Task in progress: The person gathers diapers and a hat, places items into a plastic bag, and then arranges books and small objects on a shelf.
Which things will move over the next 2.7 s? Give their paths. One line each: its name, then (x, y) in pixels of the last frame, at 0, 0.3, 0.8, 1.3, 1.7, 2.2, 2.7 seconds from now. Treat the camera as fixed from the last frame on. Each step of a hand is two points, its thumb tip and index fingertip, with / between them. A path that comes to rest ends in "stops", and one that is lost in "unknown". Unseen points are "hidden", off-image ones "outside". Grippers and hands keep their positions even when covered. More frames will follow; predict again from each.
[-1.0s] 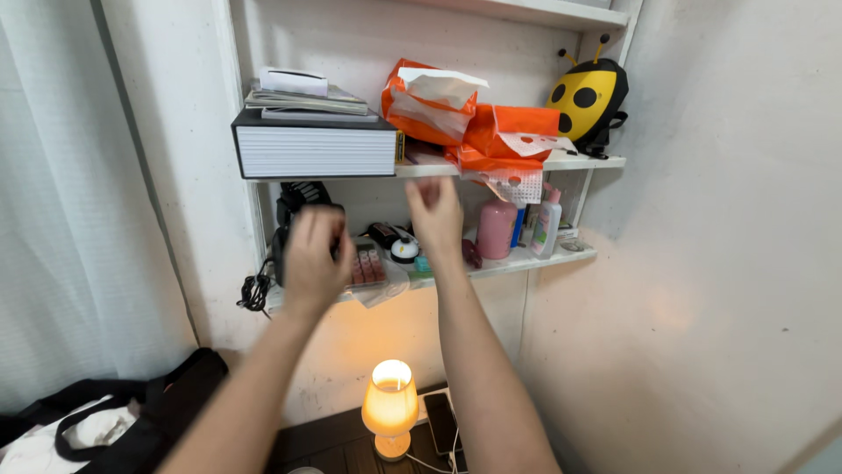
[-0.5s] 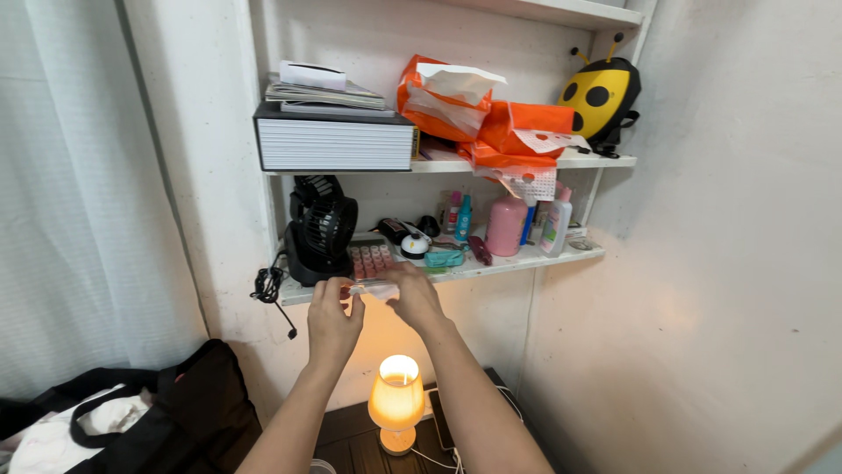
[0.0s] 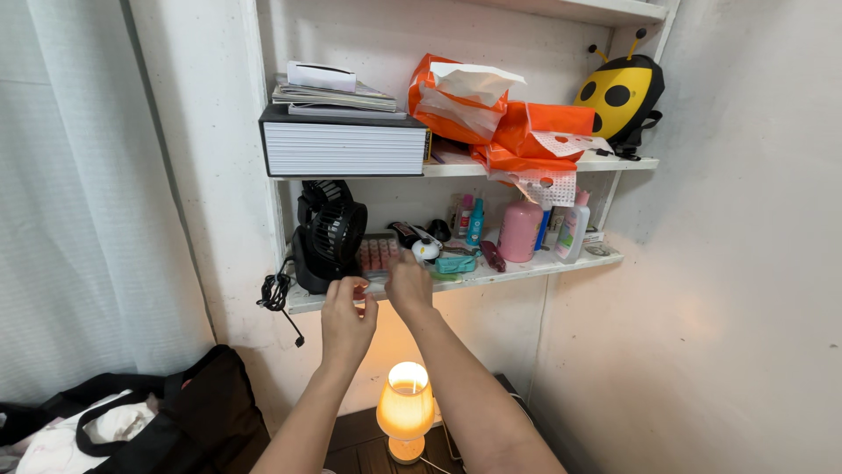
left hand: (369, 294)/(364, 284) (370, 294)/(366, 285) (366, 304)/(366, 291) (312, 428)/(312, 412) outside outside outside
right hand: (395, 280)/(393, 274) (397, 263)/(391, 257) (373, 287)/(378, 261) (357, 382)/(363, 351) outside outside outside

